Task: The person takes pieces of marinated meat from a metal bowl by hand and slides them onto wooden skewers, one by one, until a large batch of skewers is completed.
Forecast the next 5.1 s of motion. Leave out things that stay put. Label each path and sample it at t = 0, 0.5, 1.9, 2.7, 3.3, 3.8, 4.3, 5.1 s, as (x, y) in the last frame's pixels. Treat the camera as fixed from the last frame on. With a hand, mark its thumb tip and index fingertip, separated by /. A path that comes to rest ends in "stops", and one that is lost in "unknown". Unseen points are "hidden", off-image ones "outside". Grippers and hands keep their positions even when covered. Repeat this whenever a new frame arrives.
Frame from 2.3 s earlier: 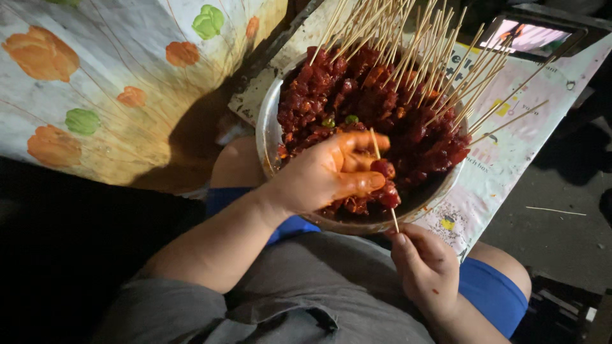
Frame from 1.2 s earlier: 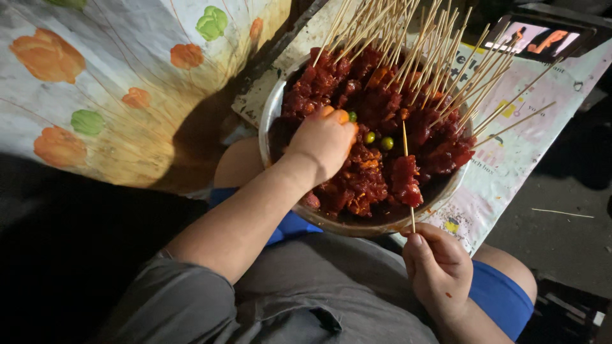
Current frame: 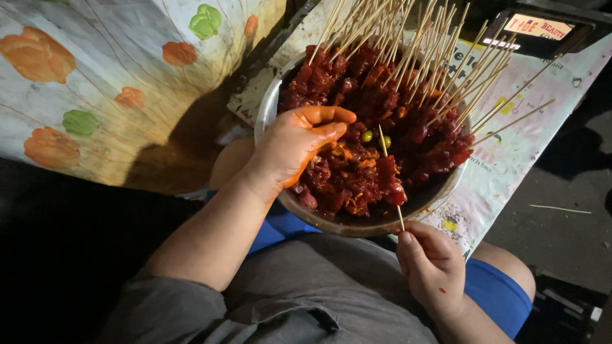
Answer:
wooden skewer: (391, 179) (399, 177) (378, 185) (379, 186) stops
red marinated meat piece: hidden hidden (347, 116) (362, 137) (365, 147) (364, 146) (370, 152) (376, 166)
left hand: (343, 128)/(354, 118) (349, 158)/(347, 147) (351, 121)/(363, 121) (347, 125)/(370, 132) (355, 134)/(374, 138) (351, 125)/(365, 129) (349, 136)/(367, 139) (366, 152)/(380, 127)
right hand: (406, 238)/(398, 229) (411, 238)/(403, 229) (395, 239)/(391, 229) (399, 244)/(394, 233) (399, 244)/(392, 234) (398, 244)/(391, 234) (403, 244)/(394, 236) (403, 245)/(393, 241)

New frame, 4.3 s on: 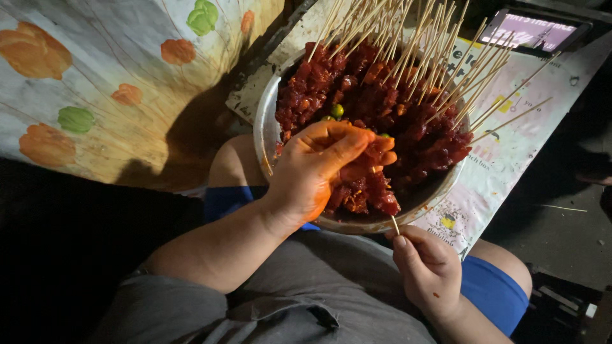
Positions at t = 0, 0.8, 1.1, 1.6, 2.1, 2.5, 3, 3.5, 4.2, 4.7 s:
wooden skewer: (381, 186) (381, 186) (388, 175) (385, 171) (377, 177) (393, 175) (402, 172) stops
red marinated meat piece: (370, 151) (375, 164) (381, 149) (378, 139) (370, 154) (389, 157) (400, 158) stops
left hand: (348, 135)/(366, 137) (366, 151)/(380, 125) (389, 174)/(402, 161) (393, 183)/(402, 177) (361, 133)/(382, 136) (351, 126)/(358, 101) (306, 131)/(311, 127) (277, 146)/(277, 140) (281, 166)/(280, 167) (331, 136)/(338, 144)
right hand: (401, 242)/(393, 235) (402, 244)/(391, 239) (401, 236)/(392, 230) (396, 237)/(390, 233) (394, 240)/(388, 234) (404, 236)/(396, 227) (412, 237)/(402, 229) stops

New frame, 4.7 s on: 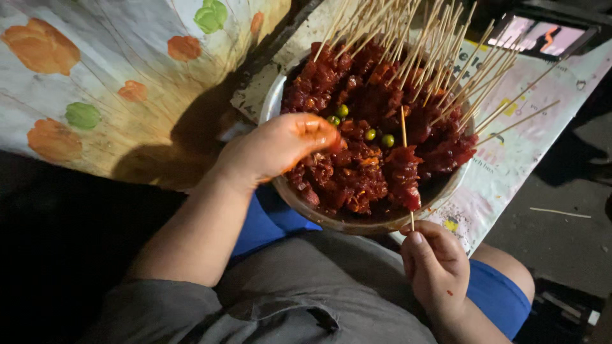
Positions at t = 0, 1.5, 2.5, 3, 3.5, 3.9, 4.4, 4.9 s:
wooden skewer: (407, 171) (370, 181) (371, 184) (368, 185) (371, 187) (372, 182) (381, 182) (380, 182)
red marinated meat piece: (404, 158) (365, 171) (371, 178) (369, 183) (371, 184) (373, 179) hidden hidden
red marinated meat piece: (335, 144) (331, 117) (344, 131) (345, 147) (350, 149) (353, 133) (365, 136) (361, 140)
left hand: (334, 134)/(341, 143) (335, 109)/(350, 107) (339, 128)/(356, 120) (348, 137)/(354, 140) (352, 146)/(357, 146) (353, 146)/(363, 135) (382, 176)/(391, 170) (375, 159)/(392, 159)
right hand: (417, 236)/(407, 231) (394, 242)/(386, 235) (394, 243)/(390, 236) (394, 243)/(389, 239) (395, 243)/(391, 239) (398, 244)/(391, 240) (403, 243)/(396, 237) (403, 244)/(396, 239)

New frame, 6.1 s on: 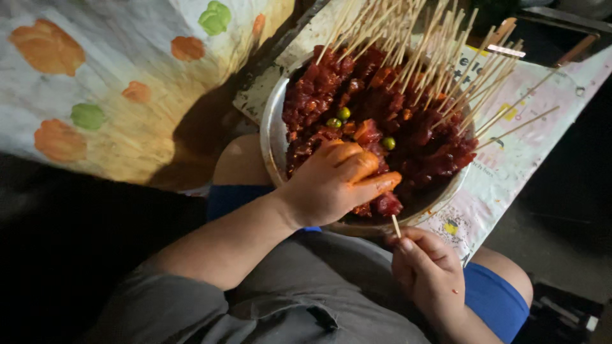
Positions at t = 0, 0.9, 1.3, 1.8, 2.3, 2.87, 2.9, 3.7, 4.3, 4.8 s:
wooden skewer: (380, 180) (295, 61) stops
red marinated meat piece: (367, 134) (292, 66) (289, 65) (289, 65) (289, 65) (289, 65) (289, 65) hidden hidden hidden
left hand: (376, 190)/(395, 180) (282, 92)/(286, 88) (300, 102)/(295, 99) (343, 133)/(342, 126) (342, 139)/(340, 133) stops
right hand: (410, 241)/(391, 236) (440, 252)/(405, 233) (460, 244)/(428, 227) (485, 152)/(486, 154) (461, 143)/(458, 146) (463, 140)/(463, 140) (463, 140)/(463, 139) (466, 133)/(464, 148) (469, 133)/(465, 143) (468, 131)/(465, 140)

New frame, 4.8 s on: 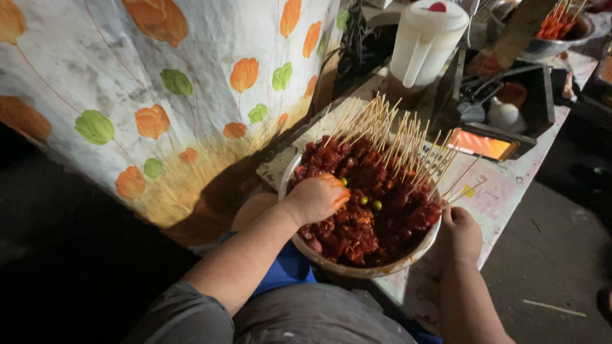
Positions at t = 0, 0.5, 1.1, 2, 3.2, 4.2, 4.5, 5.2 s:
wooden skewer: hidden hidden hidden hidden (419, 313) (393, 218) (381, 221) (366, 226)
red marinated meat piece: hidden hidden hidden hidden hidden (345, 198) (345, 188) (337, 168)
left hand: (347, 201)/(344, 198) (346, 201)/(344, 199) (357, 187)/(357, 182) (347, 177)/(349, 170) (349, 177)/(350, 171) (348, 189)/(357, 181) (353, 185)/(361, 179) (343, 174)/(348, 165)
right hand: (446, 204)/(446, 213) (455, 204)/(456, 211) (461, 203)/(462, 212) (441, 206)/(439, 221) (481, 255)/(467, 235) (395, 258)/(387, 242) (389, 263)/(380, 255) (377, 268)/(370, 266)

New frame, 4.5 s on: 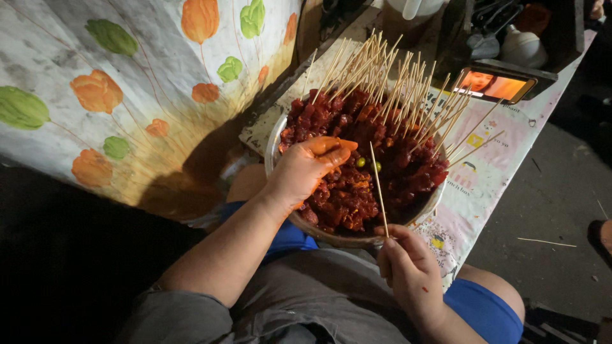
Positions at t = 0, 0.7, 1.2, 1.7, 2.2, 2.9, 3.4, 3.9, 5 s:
wooden skewer: (380, 192) (362, 198) (359, 197) (364, 199) (368, 197) (363, 200) (361, 202) (363, 203) (366, 206)
red marinated meat piece: (334, 157) (322, 133) (325, 142) (333, 150) (341, 156) (336, 151) (339, 166) (344, 174) (354, 177)
left hand: (343, 152)/(352, 144) (330, 140)/(335, 128) (338, 140)/(337, 132) (345, 149)/(345, 141) (354, 158)/(358, 145) (334, 139)/(345, 133) (336, 143)/(341, 140) (342, 154)/(349, 148) (347, 166)/(352, 160)
right hand: (390, 241)/(379, 231) (376, 246)/(368, 243) (375, 247)/(369, 243) (377, 245)/(371, 242) (381, 247)/(375, 241) (379, 249)/(371, 244) stops

